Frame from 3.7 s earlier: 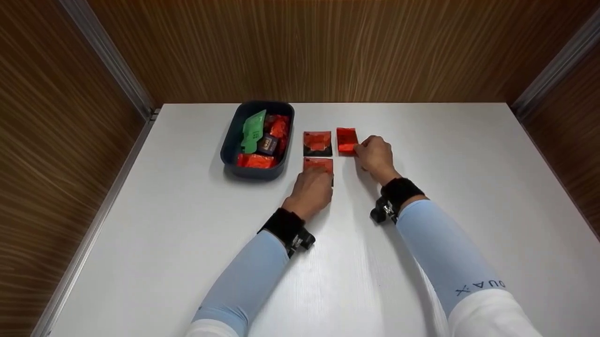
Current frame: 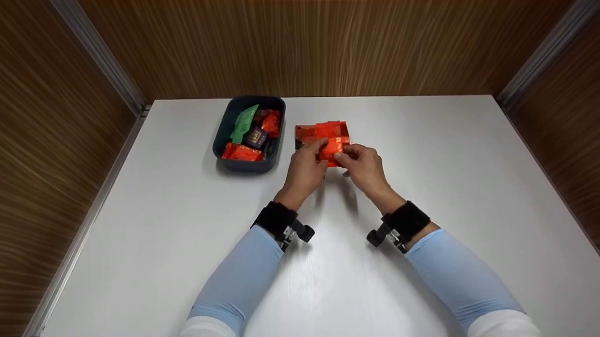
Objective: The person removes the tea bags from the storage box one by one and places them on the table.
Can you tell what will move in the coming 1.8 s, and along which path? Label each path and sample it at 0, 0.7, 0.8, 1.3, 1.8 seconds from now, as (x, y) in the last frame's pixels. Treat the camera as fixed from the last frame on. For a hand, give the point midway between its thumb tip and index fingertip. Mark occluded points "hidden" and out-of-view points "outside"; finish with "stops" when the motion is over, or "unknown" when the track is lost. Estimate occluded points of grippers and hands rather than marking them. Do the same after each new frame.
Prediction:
shiny red tea packet: (332, 147) (340, 165) stops
left hand: (332, 148) (342, 176) stops
right hand: (342, 151) (352, 173) stops

